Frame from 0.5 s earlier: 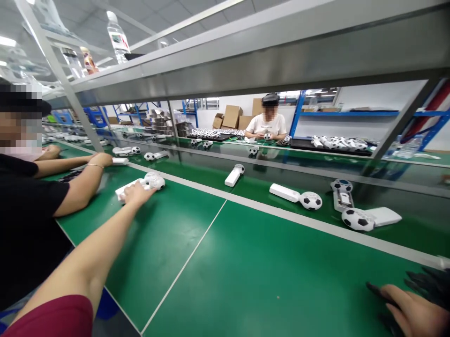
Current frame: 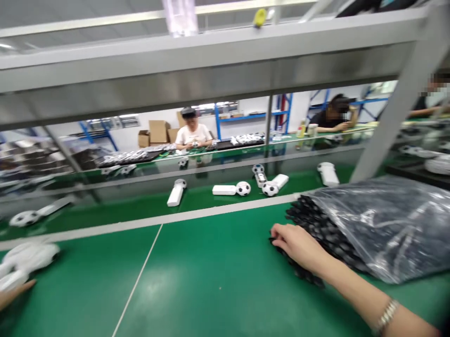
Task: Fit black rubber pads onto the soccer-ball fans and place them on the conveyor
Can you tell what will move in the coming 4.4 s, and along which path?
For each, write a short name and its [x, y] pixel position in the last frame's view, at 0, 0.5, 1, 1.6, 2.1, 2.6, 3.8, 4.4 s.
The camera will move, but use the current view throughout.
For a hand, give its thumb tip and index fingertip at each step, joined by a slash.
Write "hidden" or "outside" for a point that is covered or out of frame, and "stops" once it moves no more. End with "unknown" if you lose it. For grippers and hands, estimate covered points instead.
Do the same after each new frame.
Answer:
white soccer-ball fan: hidden [180, 232] [243, 244] [245, 247] [247, 246] [245, 247] [237, 239] [238, 239]
black rubber pad: hidden [268, 240] [267, 237] [260, 247] [254, 253] [254, 253] [239, 248] [239, 248]
right hand: [277, 239]/[275, 240] [278, 242]/[275, 245] [277, 243]/[273, 245] [265, 247]/[260, 248] [259, 254]/[256, 235] [268, 228]/[266, 225] [280, 245]/[274, 243] [269, 234]/[264, 233]

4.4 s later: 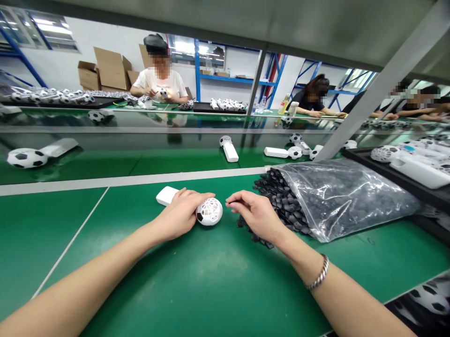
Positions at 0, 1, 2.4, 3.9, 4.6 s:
white soccer-ball fan: [200, 209] [203, 211] [209, 204] [218, 207] [219, 209]
black rubber pad: [229, 205] [212, 222] [198, 221] hidden hidden
left hand: [192, 213]/[214, 197] [217, 230]/[217, 201] [216, 232]/[222, 205] [212, 230]/[219, 205] [210, 226]/[218, 206]
right hand: [233, 204]/[228, 203] [225, 200]/[229, 194] [219, 225]/[218, 226] [242, 227]/[241, 229] [224, 218]/[218, 214]

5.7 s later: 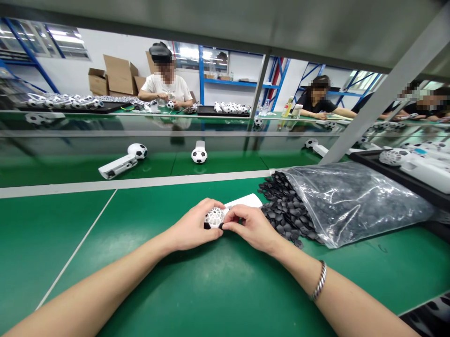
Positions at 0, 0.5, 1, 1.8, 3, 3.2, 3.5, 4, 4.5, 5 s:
white soccer-ball fan: [225, 213] [224, 210] [197, 199] [250, 156] stops
white soccer-ball fan: [124, 161] [124, 161] [124, 161] [165, 156] [228, 224] [221, 224] [216, 220] [218, 220] [220, 219] [226, 220]
black rubber pad: hidden hidden hidden hidden hidden hidden [236, 209] [227, 225] stops
left hand: [220, 230]/[227, 211] [218, 226]/[225, 209] [182, 181]/[183, 175] [168, 175]/[171, 166] [232, 225]/[224, 206] [226, 230]/[220, 204] [223, 228]/[219, 202] [227, 230]/[220, 203] [227, 226]/[221, 203] [225, 229]/[223, 205]
right hand: [225, 225]/[226, 227] [222, 223]/[227, 223] [224, 211]/[225, 201] [219, 171]/[218, 162] [258, 212]/[256, 210] [245, 207]/[242, 206] [236, 213]/[232, 207] [235, 223]/[225, 226] [228, 224]/[226, 209] [235, 213]/[234, 202]

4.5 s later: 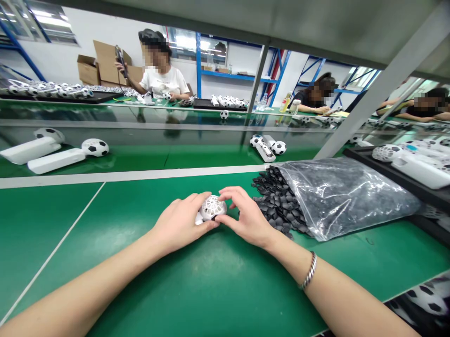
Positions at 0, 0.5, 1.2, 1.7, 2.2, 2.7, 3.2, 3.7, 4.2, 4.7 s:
white soccer-ball fan: [207, 212] [211, 212] [205, 208] [205, 206] [203, 207] [203, 206] [204, 207] [206, 204] [209, 203] [211, 202]
black rubber pad: [214, 218] [217, 220] [206, 217] [204, 216] [204, 216] [203, 217] [202, 219] hidden hidden hidden
black rubber pad: hidden hidden [240, 218] [232, 220] [227, 218] [221, 217] [218, 217] [210, 223] [201, 224] [202, 223]
left hand: [218, 219]/[213, 196] [216, 223]/[215, 199] [198, 211]/[216, 195] [196, 210]/[213, 193] [200, 217]/[214, 193] [218, 226]/[215, 194] [219, 220]/[216, 199] [218, 232]/[220, 199] [208, 230]/[223, 206] [223, 229]/[223, 206]
right hand: [219, 217]/[217, 202] [227, 206]/[226, 196] [241, 217]/[245, 217] [237, 219]/[234, 218] [234, 219]/[231, 221] [226, 216]/[223, 215] [220, 216]/[225, 208] [243, 211]/[242, 209] [231, 217]/[225, 216] [227, 216]/[227, 217]

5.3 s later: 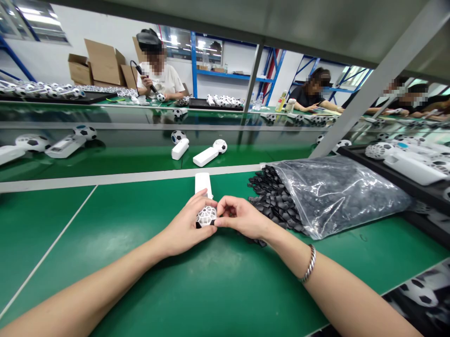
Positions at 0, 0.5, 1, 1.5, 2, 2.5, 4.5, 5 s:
white soccer-ball fan: [205, 203] [203, 200] [215, 203] [212, 205] [214, 202] [211, 201] [214, 180] [136, 158]
black rubber pad: [213, 222] [211, 220] [201, 224] [196, 222] hidden hidden hidden hidden
black rubber pad: hidden [241, 206] [238, 209] [225, 218] [210, 229] [208, 231] hidden hidden
left hand: [213, 226]/[220, 210] [215, 225]/[211, 201] [212, 226]/[217, 205] [207, 226]/[213, 205] [207, 219]/[208, 200] [205, 217]/[205, 197] [192, 196]/[190, 178] [122, 167]/[100, 150]
right hand: [214, 225]/[221, 218] [245, 199]/[247, 202] [242, 209]/[241, 208] [234, 208]/[234, 207] [218, 232]/[217, 228] [210, 234]/[209, 234] [227, 207]/[232, 195] unknown

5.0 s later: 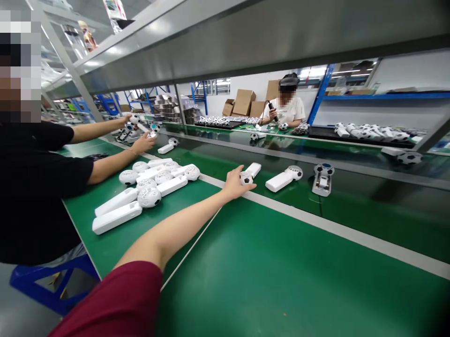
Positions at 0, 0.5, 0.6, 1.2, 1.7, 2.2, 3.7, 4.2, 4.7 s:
white soccer-ball fan: [129, 210] [137, 208] [164, 216] [352, 304] [356, 312] [369, 320] [355, 301] [371, 316] [378, 307]
black rubber pad: hidden hidden hidden outside outside outside [345, 313] [348, 322] hidden
black rubber pad: hidden hidden hidden hidden hidden hidden outside outside [344, 314]
left hand: [252, 186]/[242, 167] [159, 207]/[149, 191] [182, 216]/[175, 197] outside/[364, 274] outside/[379, 286] outside/[382, 296] outside/[378, 294] outside/[392, 319] outside/[399, 318]

